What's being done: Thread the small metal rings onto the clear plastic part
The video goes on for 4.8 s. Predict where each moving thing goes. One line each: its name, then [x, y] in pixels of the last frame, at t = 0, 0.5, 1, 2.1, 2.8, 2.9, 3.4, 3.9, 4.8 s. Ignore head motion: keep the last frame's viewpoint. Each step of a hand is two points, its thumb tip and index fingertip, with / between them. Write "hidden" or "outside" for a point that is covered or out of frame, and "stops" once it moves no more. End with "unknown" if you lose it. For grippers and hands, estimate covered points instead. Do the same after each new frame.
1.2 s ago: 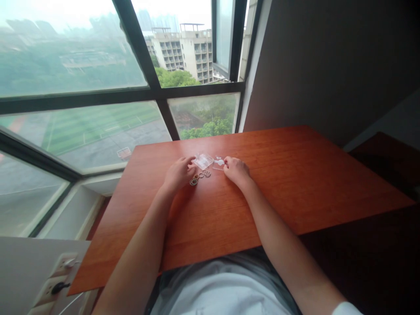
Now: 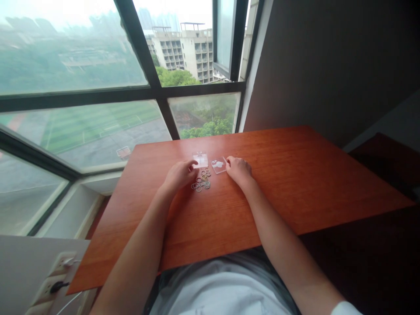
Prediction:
small pale ring: hidden hidden hidden hidden hidden [210, 176] [209, 167] [199, 163] [195, 161]
left hand: [196, 170]/[197, 166] [199, 174]/[201, 172] [196, 172]/[197, 168] [201, 192]/[202, 183] [201, 176]/[204, 175] [201, 175]/[203, 173] [206, 171]/[208, 171] [198, 163]/[198, 164] [193, 161]/[193, 158]
right hand: [227, 163]/[227, 163] [226, 164]/[225, 164] [227, 165]/[225, 163] [213, 180]/[208, 173] [211, 179]/[209, 179] [210, 178]/[208, 178] [211, 168]/[210, 168] stops

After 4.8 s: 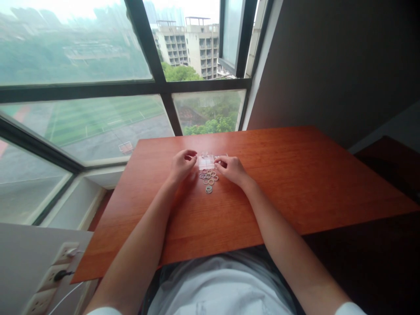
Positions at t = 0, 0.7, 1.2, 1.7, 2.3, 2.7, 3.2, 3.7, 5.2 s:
small pale ring: hidden [212, 182] [213, 181] [223, 153] [217, 157] [215, 159] [198, 154] [199, 157] hidden
left hand: [197, 157]/[196, 154] [198, 163]/[199, 160] [199, 165]/[200, 162] [200, 162]/[202, 159] [208, 161]/[209, 157] [213, 164]/[214, 165] [196, 154]/[196, 155] [198, 157]/[198, 155] [209, 164]/[210, 158]
right hand: [217, 165]/[215, 164] [218, 181]/[215, 181] [219, 181]/[216, 182] [223, 152]/[224, 154] [218, 156]/[219, 158] [216, 160]/[217, 161] [216, 160]/[216, 160] [215, 164]/[214, 166] [216, 164]/[215, 164]

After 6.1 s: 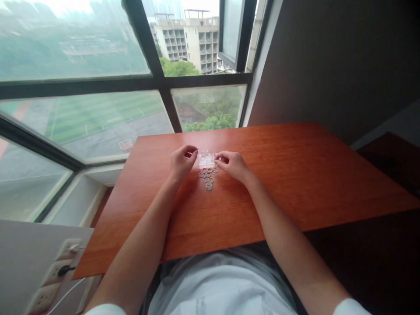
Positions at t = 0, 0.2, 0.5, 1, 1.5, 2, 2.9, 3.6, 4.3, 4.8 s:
small pale ring: hidden hidden [215, 171] [214, 172] [215, 157] [214, 157] [201, 156] hidden hidden hidden
left hand: [197, 152]/[197, 152] [199, 156]/[200, 150] [199, 156]/[200, 152] [200, 156]/[201, 154] [202, 158]/[204, 156] [209, 161]/[212, 158] [199, 155]/[200, 154] stops
right hand: [216, 162]/[216, 162] [216, 163]/[216, 164] [217, 164]/[216, 164] [217, 172]/[215, 173] [216, 159]/[216, 160] [216, 160]/[215, 160] [216, 163]/[216, 163] [212, 175]/[209, 174] [215, 176]/[212, 176] [216, 169]/[215, 169]

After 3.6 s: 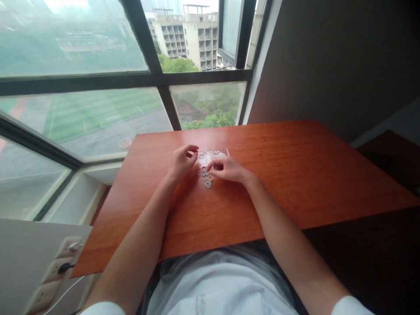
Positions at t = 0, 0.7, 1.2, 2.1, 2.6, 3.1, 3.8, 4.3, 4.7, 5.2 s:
small pale ring: hidden [211, 172] [213, 166] [213, 156] [212, 157] [202, 154] hidden hidden hidden hidden
left hand: [198, 154]/[199, 150] [198, 154]/[199, 150] [199, 154]/[200, 151] [210, 160]/[212, 158] [209, 161]/[210, 162] [200, 157]/[201, 157] [201, 157]/[202, 157] stops
right hand: [211, 173]/[208, 172] [215, 174]/[212, 174] [215, 167]/[214, 167] [216, 159]/[216, 159] [215, 160]/[214, 160] [217, 161]/[215, 161] [215, 169]/[214, 169] [214, 165]/[212, 165] [214, 168]/[212, 168] [214, 170]/[214, 171]

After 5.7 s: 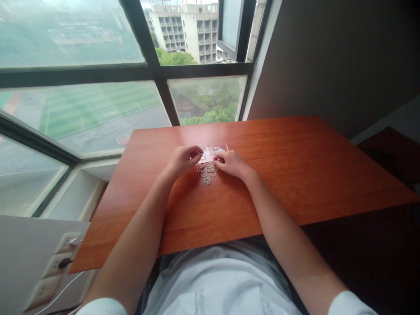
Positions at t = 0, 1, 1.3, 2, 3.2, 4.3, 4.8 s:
small pale ring: hidden hidden hidden [208, 170] [209, 165] [211, 153] [202, 153]
left hand: [202, 156]/[203, 155] [201, 156]/[203, 156] [201, 156]/[203, 156] [201, 156]/[203, 156] [201, 156]/[203, 156] [212, 156]/[211, 157] [201, 154]/[201, 154]
right hand: [216, 163]/[214, 163] [213, 169]/[210, 168] [214, 170]/[210, 170] [210, 172]/[208, 171] [214, 168]/[210, 167] [213, 156]/[213, 156] [215, 156]/[214, 156]

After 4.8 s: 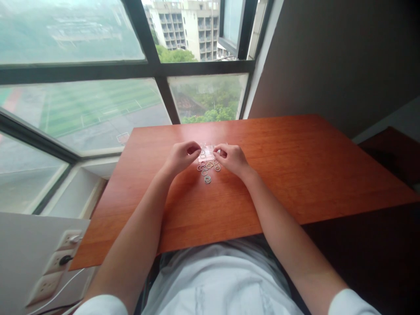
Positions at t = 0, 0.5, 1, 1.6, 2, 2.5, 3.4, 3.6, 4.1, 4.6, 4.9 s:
small pale ring: hidden [209, 165] [211, 165] [211, 156] [210, 156] [210, 156] [201, 151] [202, 150] hidden hidden hidden
left hand: [201, 152]/[202, 152] [198, 152]/[199, 151] [198, 152]/[200, 152] [201, 153]/[202, 154] [209, 156]/[209, 157] [212, 157]/[210, 158] [200, 151]/[201, 152] stops
right hand: [215, 155]/[214, 154] [213, 161]/[211, 160] [212, 165]/[211, 164] [213, 156]/[212, 156] [213, 156]/[212, 156] [212, 157]/[212, 157] [218, 156]/[217, 156] [218, 156]/[217, 156] [219, 164]/[216, 164] [220, 165]/[219, 167] [219, 163]/[217, 163]

